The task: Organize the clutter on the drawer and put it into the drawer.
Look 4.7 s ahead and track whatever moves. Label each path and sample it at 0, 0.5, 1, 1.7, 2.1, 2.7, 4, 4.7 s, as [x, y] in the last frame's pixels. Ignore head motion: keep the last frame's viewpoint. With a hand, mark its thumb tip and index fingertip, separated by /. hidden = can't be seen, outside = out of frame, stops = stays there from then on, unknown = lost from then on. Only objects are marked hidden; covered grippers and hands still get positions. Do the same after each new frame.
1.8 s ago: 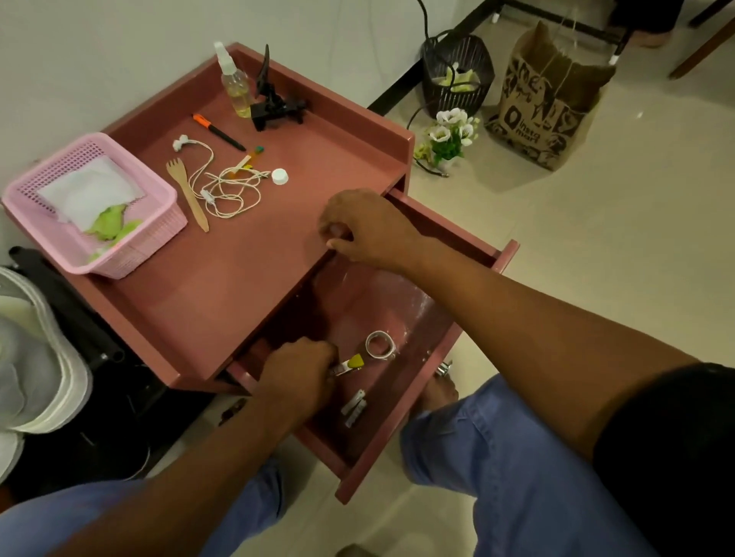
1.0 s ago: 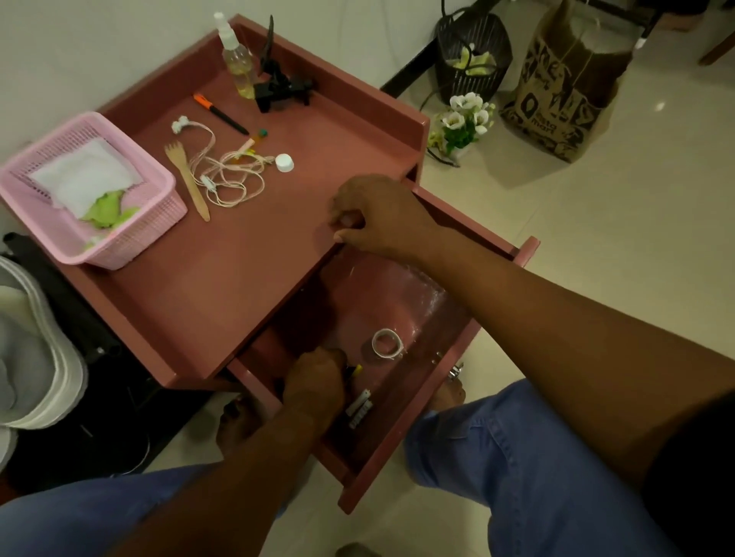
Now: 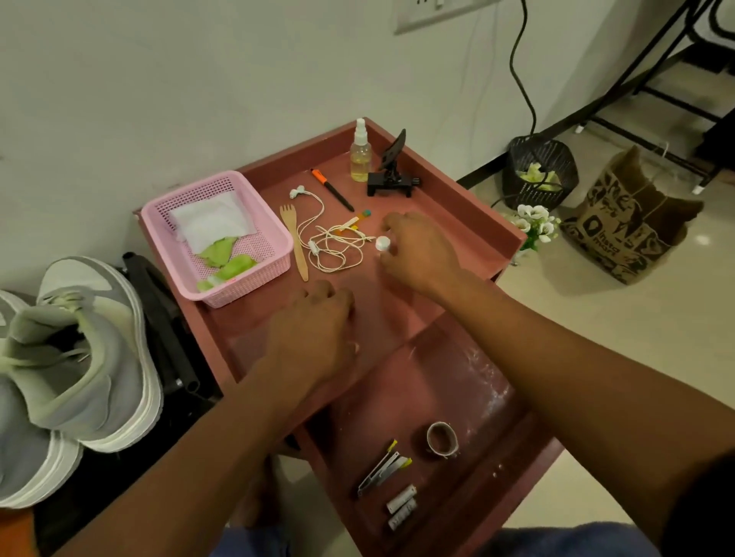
white bottle cap: [382, 243] [389, 255] [399, 335] [411, 435] stops
small flat brush with green tip: [354, 221] [354, 221] [354, 221] [354, 221] [353, 226] [383, 224] hidden [356, 440]
left hand: [360, 344]/[350, 306] [356, 343]/[346, 303] [357, 346]/[344, 303] [354, 332]/[346, 298] [385, 322]/[356, 272] [384, 293]/[371, 253] [369, 424]/[370, 414] [387, 315]/[385, 321]
right hand: [384, 251]/[386, 238] [390, 259]/[391, 252] [420, 432]/[402, 426] [371, 272]/[370, 269] [357, 233]/[344, 230] [391, 236]/[402, 236] [415, 297]/[428, 287] [410, 291]/[426, 289]

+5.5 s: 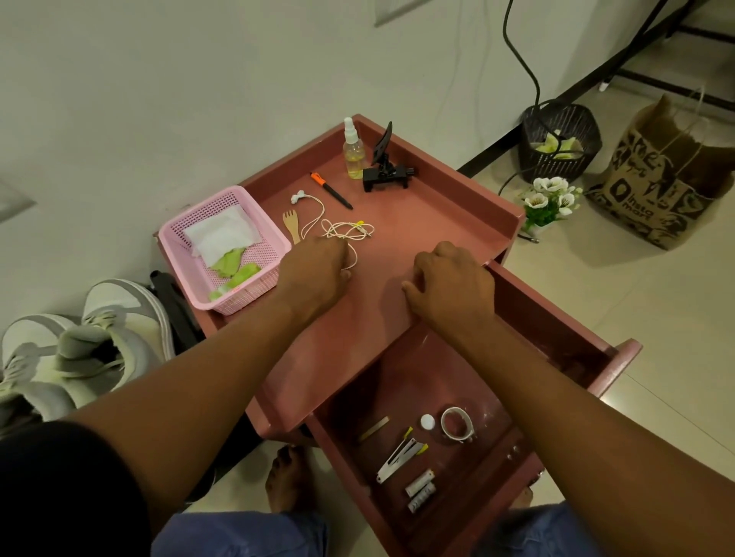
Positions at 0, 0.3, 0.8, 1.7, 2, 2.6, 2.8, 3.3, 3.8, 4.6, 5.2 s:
white wired earphones: [340, 232] [348, 235] [361, 298] [370, 307] [371, 311] [364, 290] [367, 293] [379, 268] [382, 297] [359, 293] [402, 255]
left hand: [343, 272]/[343, 269] [344, 257]/[356, 248] [338, 292]/[341, 273] [327, 268]/[335, 252] [338, 271]/[344, 272] [291, 245]/[298, 244] [317, 262]/[319, 242] [373, 305]/[387, 292] [371, 290]/[374, 268] [330, 254]/[339, 252] [382, 291]/[393, 289]
right hand: [405, 278]/[422, 276] [403, 276]/[402, 258] [371, 292]/[353, 279] [353, 274]/[355, 276] [353, 271]/[353, 275] [383, 252]/[371, 269] [375, 244]/[360, 259] [369, 216]/[356, 196] [378, 260]/[355, 246] [348, 259]/[332, 287] [402, 195]/[368, 196]

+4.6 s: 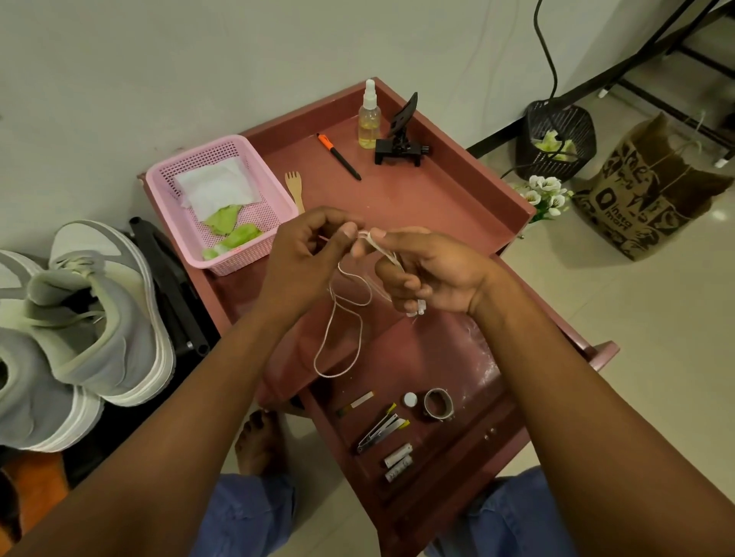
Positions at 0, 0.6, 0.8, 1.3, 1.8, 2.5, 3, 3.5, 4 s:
white wired earphones: [367, 270] [416, 236] [428, 225] [385, 241] [396, 235] [430, 225] [386, 249] [411, 217] [428, 205]
left hand: [349, 226]/[357, 225] [395, 270]/[406, 270] [409, 273]/[413, 292] [351, 223]/[363, 237] [310, 213]/[326, 237] [403, 265]/[409, 285] [327, 217]/[346, 233] [350, 250]/[363, 272] [369, 264]/[381, 231]
right hand: [371, 235]/[350, 261] [434, 174]/[401, 171] [455, 163]/[429, 154] [395, 222]/[389, 232] [413, 198]/[402, 235] [427, 189]/[413, 174] [378, 226]/[372, 270] [426, 179]/[423, 204] [439, 170]/[420, 171]

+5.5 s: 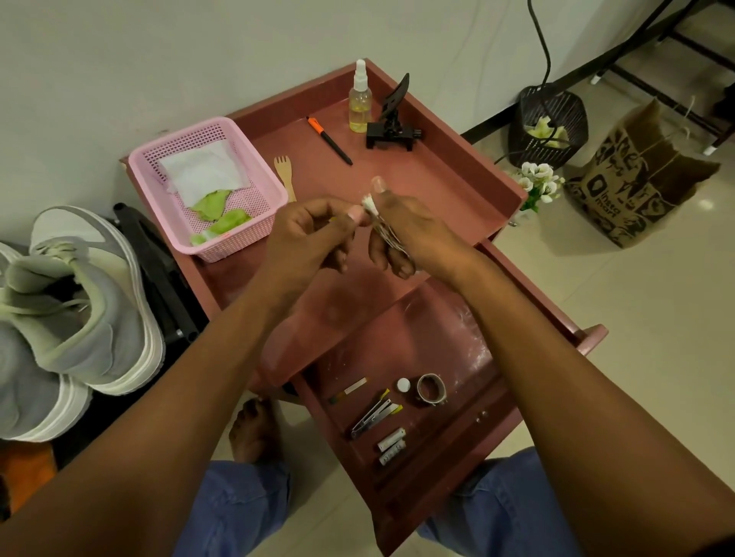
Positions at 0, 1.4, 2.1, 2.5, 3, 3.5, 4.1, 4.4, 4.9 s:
white wired earphones: [384, 227] [396, 363] [382, 354] [380, 361] [374, 355] stops
wooden fork: [286, 180] [286, 180] [286, 180] [286, 180] [286, 180] [286, 180] [309, 236] [343, 186] [375, 230]
left hand: [354, 213]/[361, 227] [372, 348]/[383, 344] [365, 350]/[361, 350] [374, 374]/[369, 358] [349, 302]/[347, 280] [318, 209]/[313, 193] [309, 189]/[308, 189] [320, 199]/[319, 187] [360, 246]/[366, 243]
right hand: [380, 179]/[356, 225] [365, 343]/[362, 351] [383, 342]/[369, 331] [381, 347]/[381, 348] [376, 287]/[375, 265] [379, 301]/[403, 257] [379, 296]/[403, 250] stops

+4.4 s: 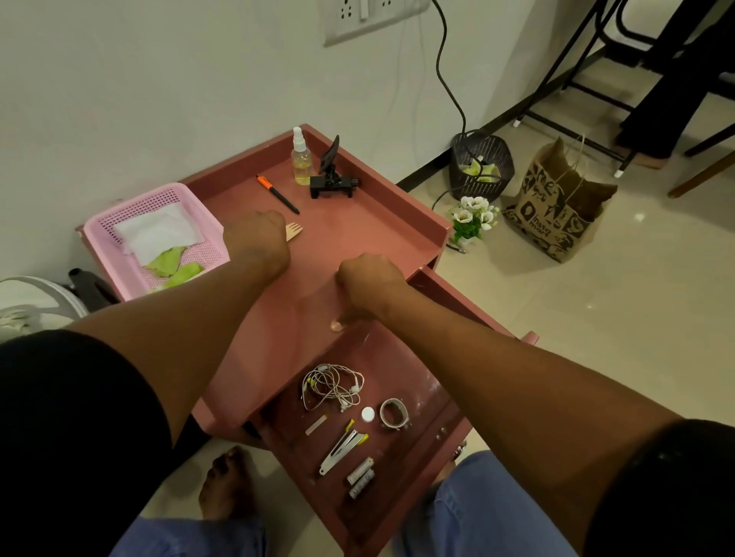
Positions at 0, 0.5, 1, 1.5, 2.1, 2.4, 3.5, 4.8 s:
wooden fork: [289, 233] [314, 267] [360, 394] [384, 359] [373, 377] stops
black pen with orange cap: [278, 194] [278, 194] [278, 194] [278, 194] [278, 194] [278, 194] [316, 221] [384, 384]
left hand: [271, 246]/[269, 235] [304, 284]/[309, 281] [346, 410]/[348, 401] [377, 369]/[376, 357] [325, 348]/[316, 320] [321, 342]/[315, 310] [324, 340]/[316, 303] [344, 326]/[339, 296]
right hand: [330, 329]/[351, 286] [331, 326]/[350, 284] [347, 324]/[351, 287] [346, 322]/[360, 299] [356, 299]/[359, 298] [313, 238]/[307, 235] [324, 240]/[329, 238] [391, 362]/[391, 359]

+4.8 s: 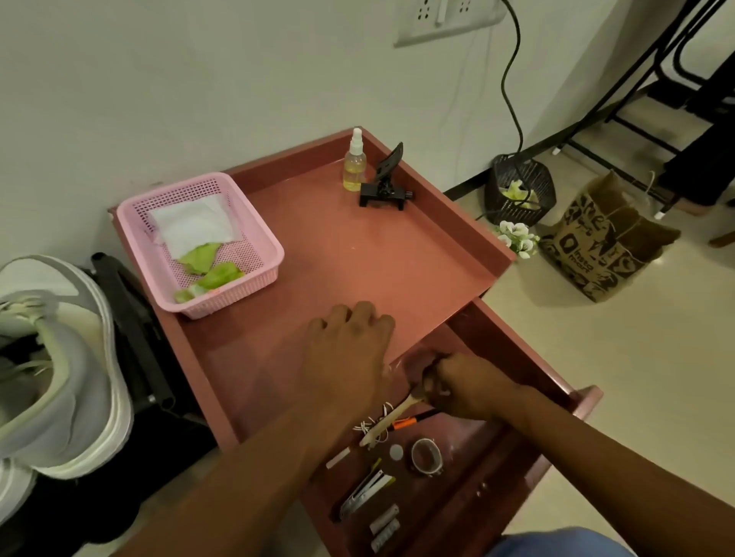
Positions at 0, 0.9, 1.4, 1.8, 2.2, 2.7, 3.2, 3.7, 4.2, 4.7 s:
black clip mount: [386, 185] [382, 181] [387, 236] [393, 323] [407, 373] [425, 376] [406, 359] [413, 368] stops
left hand: [395, 358]/[390, 322] [383, 338]/[382, 328] [377, 308]/[327, 240] [397, 364]/[396, 343] [398, 406]/[399, 392] [409, 399]/[399, 394] [399, 375]/[382, 359] [416, 440]/[397, 441] [377, 203]/[363, 192] [368, 178]/[347, 158]
right hand: [432, 399]/[431, 396] [374, 193]/[387, 182] [379, 251]/[386, 234] [393, 349]/[394, 330] [429, 313]/[416, 281] [402, 321]/[404, 287] [402, 320]/[403, 286] [403, 322]/[405, 286] [396, 297]/[406, 289] [400, 294]/[405, 285]

